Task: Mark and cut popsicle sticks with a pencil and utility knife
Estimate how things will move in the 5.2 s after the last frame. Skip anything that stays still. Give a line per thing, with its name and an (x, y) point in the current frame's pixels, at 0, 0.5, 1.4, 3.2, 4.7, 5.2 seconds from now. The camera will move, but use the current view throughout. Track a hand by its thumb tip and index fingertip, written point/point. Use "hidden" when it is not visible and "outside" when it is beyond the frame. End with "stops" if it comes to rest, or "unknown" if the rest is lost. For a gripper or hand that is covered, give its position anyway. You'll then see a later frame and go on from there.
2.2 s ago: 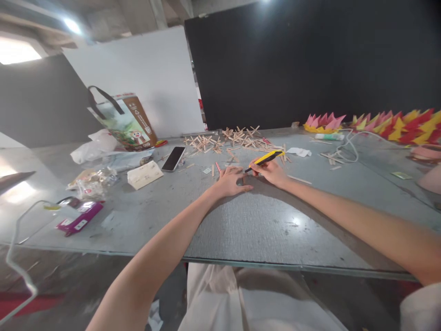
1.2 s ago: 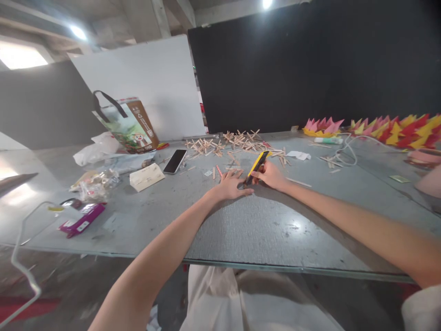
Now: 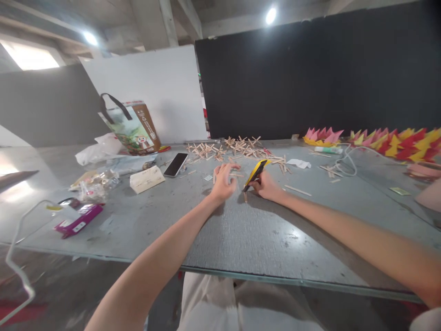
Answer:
yellow and black utility knife: (256, 172) (249, 179) (247, 183) hidden hidden hidden
left hand: (233, 183)/(241, 170) (283, 148)/(276, 156) (278, 154)/(269, 167) (258, 146)/(253, 156) (255, 140)/(249, 152) (254, 138)/(248, 151)
right hand: (248, 184)/(247, 177) (247, 183)/(248, 176) (246, 183)/(249, 182) (242, 176)/(236, 175) (240, 168)/(238, 166) (240, 167)/(238, 164)

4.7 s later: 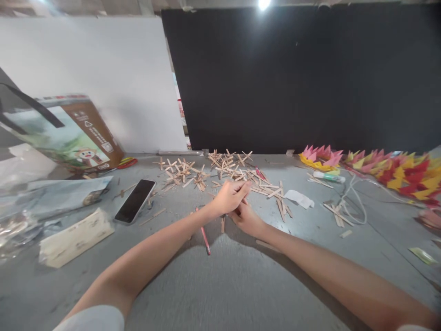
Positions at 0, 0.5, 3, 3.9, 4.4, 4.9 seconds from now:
left hand: (251, 183)/(242, 198) (250, 180)/(240, 196) (219, 242)/(229, 238) (216, 241)/(229, 234) stops

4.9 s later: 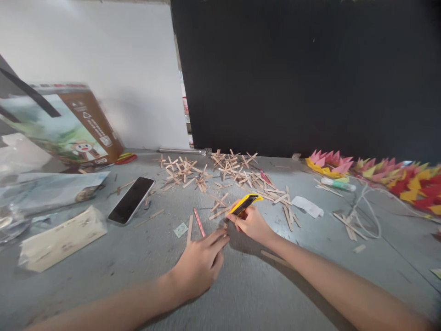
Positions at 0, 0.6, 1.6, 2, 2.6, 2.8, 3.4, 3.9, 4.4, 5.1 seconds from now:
left hand: (216, 251)/(232, 242) (217, 251)/(233, 242) (218, 250)/(233, 233) (218, 252)/(233, 241) stops

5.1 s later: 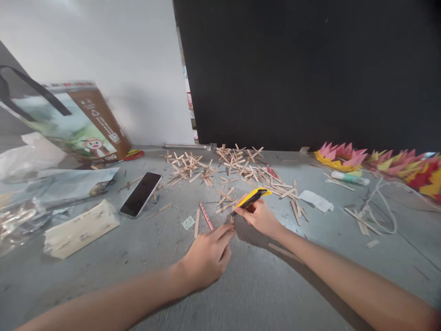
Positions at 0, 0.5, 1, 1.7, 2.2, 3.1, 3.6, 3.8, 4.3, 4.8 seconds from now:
red patterned pencil: (206, 217) (206, 217) (207, 217) (207, 217) (218, 224) stops
left hand: (225, 245)/(239, 235) (225, 244)/(240, 235) (226, 243)/(239, 233) (223, 240)/(238, 230) (223, 236)/(233, 214) (220, 234)/(230, 212) (220, 235)/(231, 218) (218, 233)/(228, 211) stops

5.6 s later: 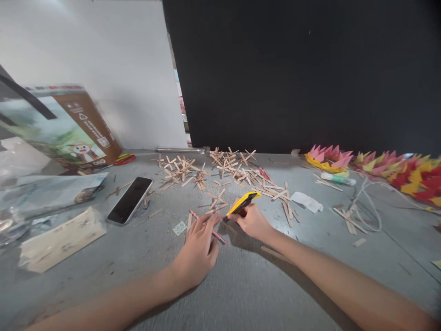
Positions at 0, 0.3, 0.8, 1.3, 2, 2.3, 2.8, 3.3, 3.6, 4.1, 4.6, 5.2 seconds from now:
wooden popsicle stick: (226, 222) (227, 224) (228, 223) (228, 234) (228, 227) (228, 231) (229, 232) (229, 231) (230, 230) (226, 227) (223, 233) (227, 232)
left hand: (211, 238)/(221, 218) (211, 239)/(220, 215) (217, 251)/(233, 232) (212, 243)/(222, 221) (215, 246)/(231, 240) (211, 243)/(225, 226) (213, 244)/(224, 222) (212, 242)/(223, 223) (212, 243)/(223, 225) (213, 240)/(223, 232) (214, 240)/(224, 236) (216, 246)/(228, 240)

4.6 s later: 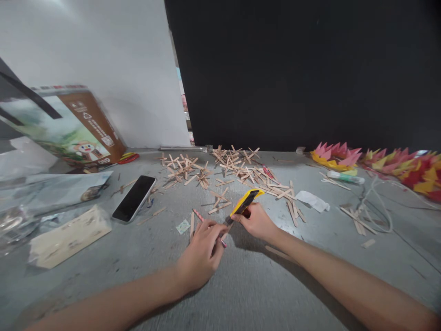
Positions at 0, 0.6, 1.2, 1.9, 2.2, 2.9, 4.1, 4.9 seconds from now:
wooden popsicle stick: (227, 232) (231, 231) (231, 231) (235, 227) (235, 227) (235, 227) (232, 229) (230, 227)
left hand: (217, 239)/(227, 235) (220, 245)/(232, 239) (219, 244)/(231, 239) (219, 243)/(232, 231) (217, 240)/(228, 221) (218, 240)/(226, 222) (220, 244)/(232, 236) (217, 238)/(226, 228)

